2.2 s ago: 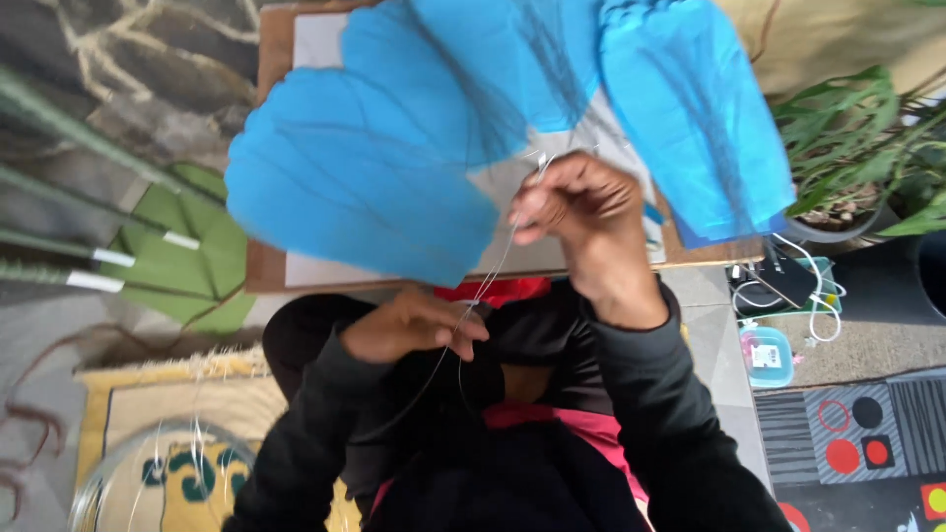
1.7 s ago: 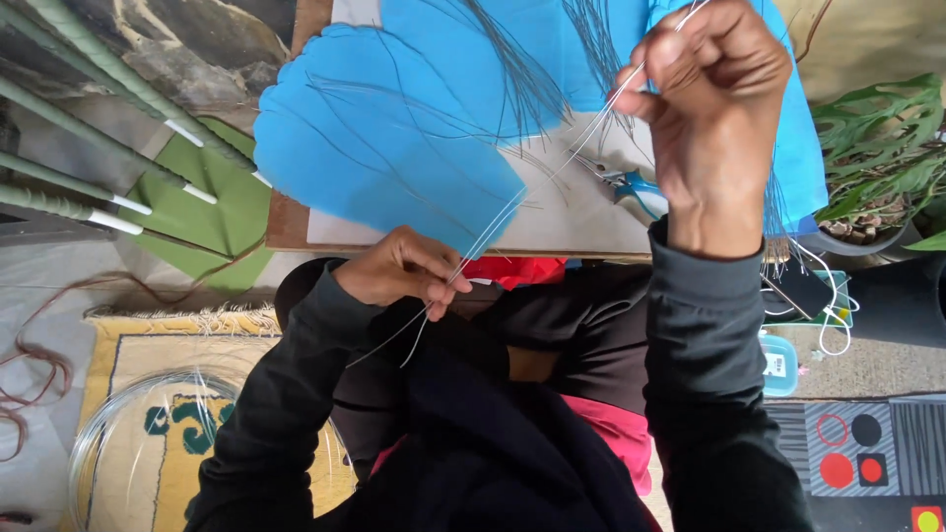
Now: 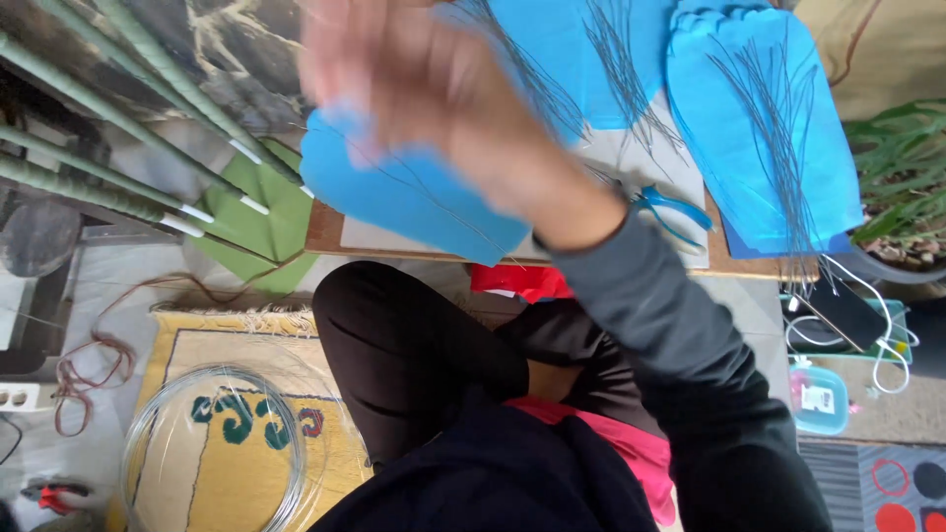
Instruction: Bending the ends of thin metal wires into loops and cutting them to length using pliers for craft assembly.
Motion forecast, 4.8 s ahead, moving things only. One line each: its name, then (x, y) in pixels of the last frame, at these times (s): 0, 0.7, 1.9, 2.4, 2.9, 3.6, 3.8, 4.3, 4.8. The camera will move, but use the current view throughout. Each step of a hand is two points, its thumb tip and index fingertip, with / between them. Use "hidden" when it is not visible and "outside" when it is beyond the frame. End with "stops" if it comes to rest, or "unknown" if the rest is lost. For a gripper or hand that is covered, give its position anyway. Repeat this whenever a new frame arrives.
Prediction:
blue and cream needle-nose pliers: (655, 205) (655, 205) (631, 183) (501, 276) (479, 269) (481, 259) (481, 256) (480, 250) (478, 245)
thin silver wire strands: hidden hidden (433, 184) (424, 189) (417, 218) (421, 231) stops
right hand: (337, 112)/(345, 102) (471, 117)/(485, 29) (621, 207)/(646, 203) (497, 312)/(510, 314) (469, 295)/(478, 297) (472, 289)/(480, 291) (468, 288)/(476, 291) (471, 274)/(485, 283) (457, 263)/(473, 284)

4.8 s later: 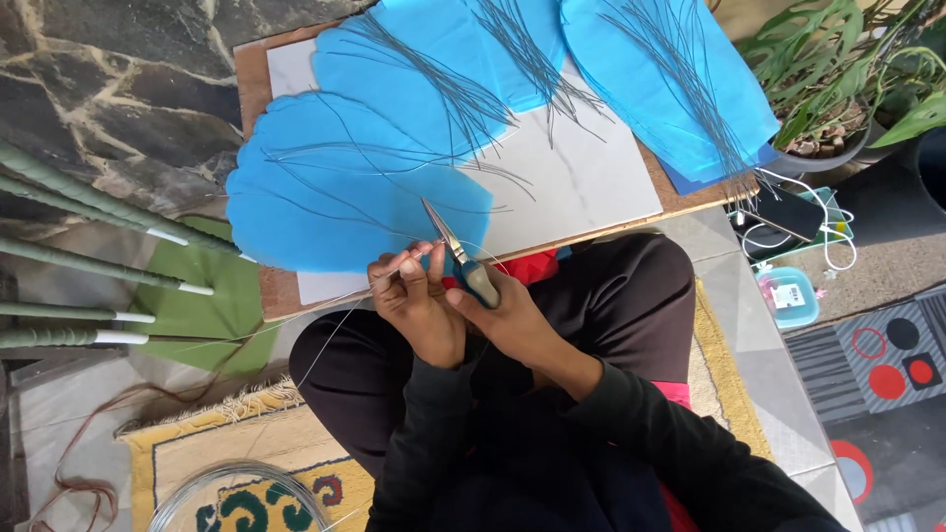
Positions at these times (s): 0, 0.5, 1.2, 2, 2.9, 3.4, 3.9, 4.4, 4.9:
blue and cream needle-nose pliers: (464, 266) (468, 258) (472, 265) (499, 261) (539, 258) (537, 260) (554, 263) (520, 294) (511, 295)
thin silver wire strands: (396, 270) (401, 264) (387, 253) (382, 226) (356, 203) stops
thin silver wire strands: hidden hidden hidden hidden hidden (227, 295) (155, 270) (415, 273) (441, 292)
left hand: (405, 256)/(411, 262) (409, 253)/(412, 255) (405, 242)/(408, 244) (422, 232)/(426, 232) (354, 261)/(361, 260) (208, 273)/(227, 264) (93, 264)/(79, 273) (410, 284)/(413, 271) (502, 263)/(513, 267)
right hand: (446, 290)/(468, 304) (460, 279)/(474, 297) (464, 285)/(478, 293) (484, 281)/(498, 305) (524, 288)/(523, 293) (521, 291)/(529, 298) (536, 294)/(539, 297) (513, 337)/(516, 338) (514, 337)/(491, 333)

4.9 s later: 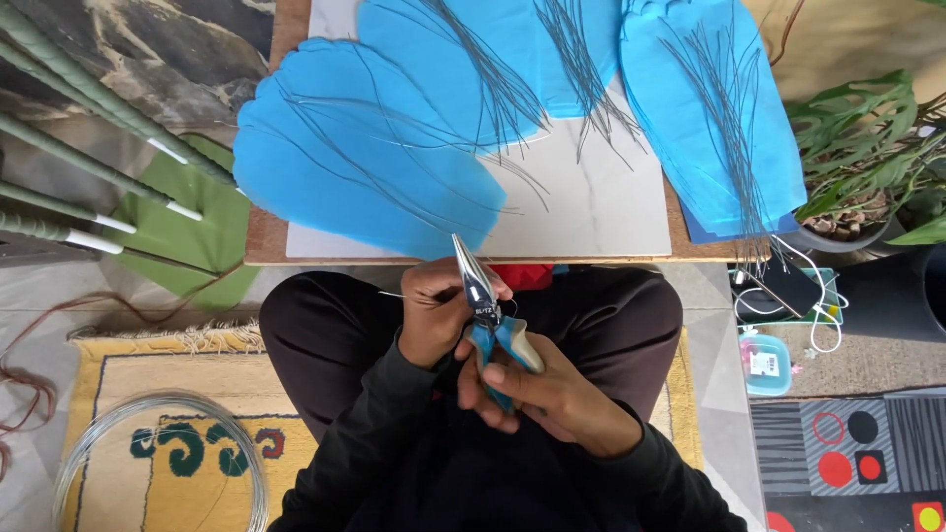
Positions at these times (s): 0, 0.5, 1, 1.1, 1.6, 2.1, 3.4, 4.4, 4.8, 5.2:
blue and cream needle-nose pliers: (491, 322) (513, 329) (632, 215) (624, 209) (614, 188) stops
thin silver wire strands: (421, 299) (446, 278) (489, 270) (495, 264) (514, 272) (516, 276) (546, 292) (534, 277) (524, 270) (524, 266)
left hand: (491, 284)/(501, 290) (515, 274)/(520, 282) (513, 273)/(522, 278) (519, 275)/(526, 279) (535, 280)/(534, 285) (536, 276)/(534, 283) (549, 307)/(555, 319) (502, 258)/(534, 260) (516, 271)/(544, 287) (515, 276)/(535, 275)
right hand: (483, 366)/(462, 353) (522, 375)/(520, 371) (623, 235)/(646, 224) (622, 227)/(642, 215) (610, 210)/(633, 200) (609, 226)/(639, 205) (561, 258)/(553, 254) (556, 246)/(542, 237) (534, 255)/(524, 236) (529, 256)/(528, 244)

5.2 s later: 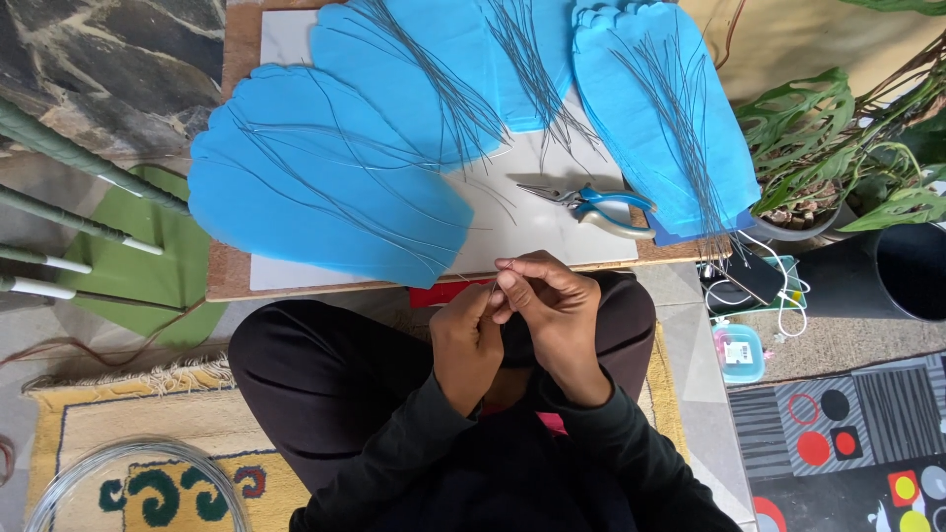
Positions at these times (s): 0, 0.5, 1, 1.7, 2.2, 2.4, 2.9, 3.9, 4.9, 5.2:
thin silver wire strands: (497, 284) (500, 281) (515, 295) (516, 287) (517, 290) (519, 291) (516, 295) (536, 260) (466, 269) (477, 267)
left hand: (489, 293)/(509, 291) (488, 300)/(501, 271) (504, 304)/(521, 282) (504, 290)/(512, 276) (509, 299)/(516, 287) (512, 300)/(519, 288) (515, 299)/(524, 288) (467, 337)/(487, 324) (456, 293)/(467, 308) (482, 225)/(489, 243)
right hand: (501, 275)/(499, 262) (506, 274)/(501, 266) (522, 280)/(516, 283) (522, 264)/(516, 249) (519, 269)/(510, 257) (521, 268)/(511, 259) (518, 257)/(516, 263) (628, 111)/(632, 132) (695, 185)/(687, 89) (469, 334)/(450, 293)

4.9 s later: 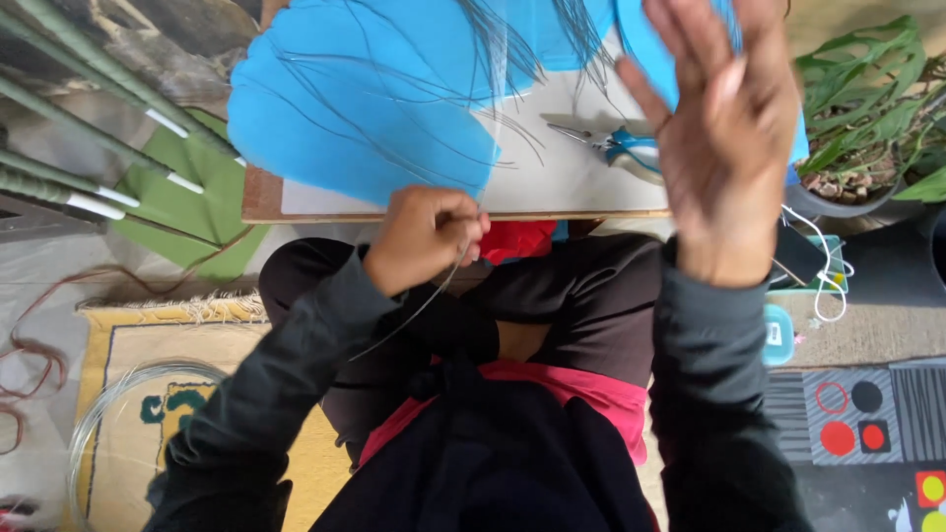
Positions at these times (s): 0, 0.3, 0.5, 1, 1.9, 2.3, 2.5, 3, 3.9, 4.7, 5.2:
blue and cream needle-nose pliers: (618, 145) (618, 145) (618, 145) (618, 145) (618, 145) (620, 139) (619, 142) (530, 246) (471, 232) (466, 220) (459, 204)
thin silver wire strands: (482, 199) (490, 184) (502, 121) (511, 22) (488, 102) (393, 90) (380, 99) (360, 139) (353, 188) (351, 191) (344, 181)
left hand: (471, 223)/(480, 239) (498, 141)/(503, 158) (490, 48)/(499, 66) outside (462, 74)/(473, 76) (425, 101)/(434, 107) (415, 108)/(425, 111) (382, 138)/(392, 137) (363, 181)/(374, 185) (365, 181)/(372, 185) (358, 166)/(362, 171)
right hand: (713, 80)/outside (477, 251)/(463, 216) (495, 228)/(512, 173) (559, 119)/(555, 63) (548, 169)/(528, 136) (618, 172)/(645, 149) (612, 164)/(638, 154) (516, 284)/(527, 281) (456, 269)/(462, 267) (442, 247)/(454, 235) (429, 220)/(437, 225)

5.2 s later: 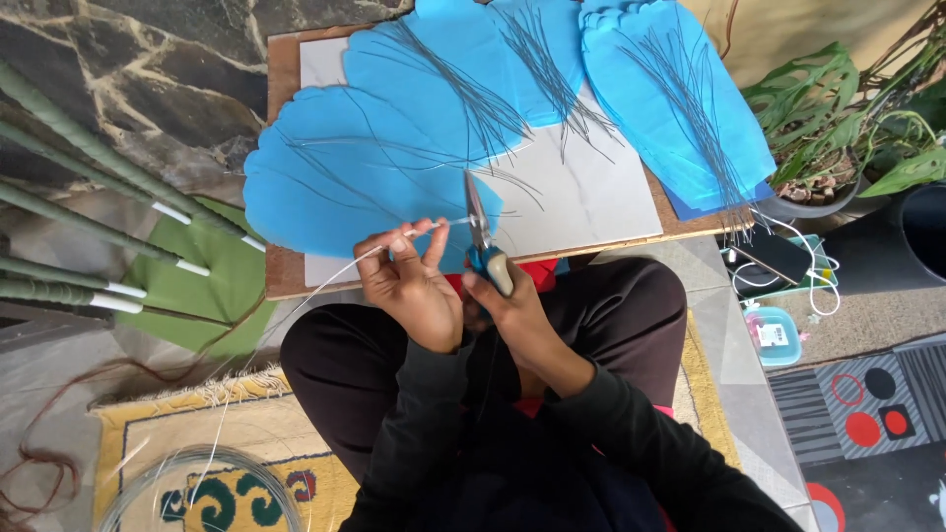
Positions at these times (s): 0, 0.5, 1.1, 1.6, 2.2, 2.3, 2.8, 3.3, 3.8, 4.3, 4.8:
blue and cream needle-nose pliers: (485, 254) (471, 218) (496, 220) (557, 267) (601, 175) (599, 171) (604, 169) (604, 169) (604, 169) (604, 169) hidden
thin silver wire strands: (381, 248) (389, 215) (409, 219) (383, 202) (444, 197) (440, 188) (458, 176) (419, 143) (362, 134) (365, 136) (382, 153)
long curved silver wire: hidden hidden hidden hidden (360, 342) (360, 342) (360, 342) (360, 342) (369, 349) (339, 363) (236, 316)
left hand: (395, 234)/(401, 238) (390, 216)/(390, 212) (391, 224)/(392, 220) (414, 209)/(423, 206) (489, 237)/(494, 231) (492, 241)/(498, 234) (514, 251)/(521, 243) (497, 271)/(494, 262) (318, 293)/(313, 294) (264, 310)/(262, 299) (219, 314)/(231, 298)
right hand: (461, 273)/(466, 277) (454, 232)/(454, 256) (482, 233)/(487, 250) (570, 273)/(545, 261) (600, 193)/(616, 173) (596, 191)/(612, 171) (509, 165)/(507, 154) (432, 157)/(430, 162) (379, 134)/(373, 147) (375, 124)/(367, 127) (435, 76)/(438, 74)

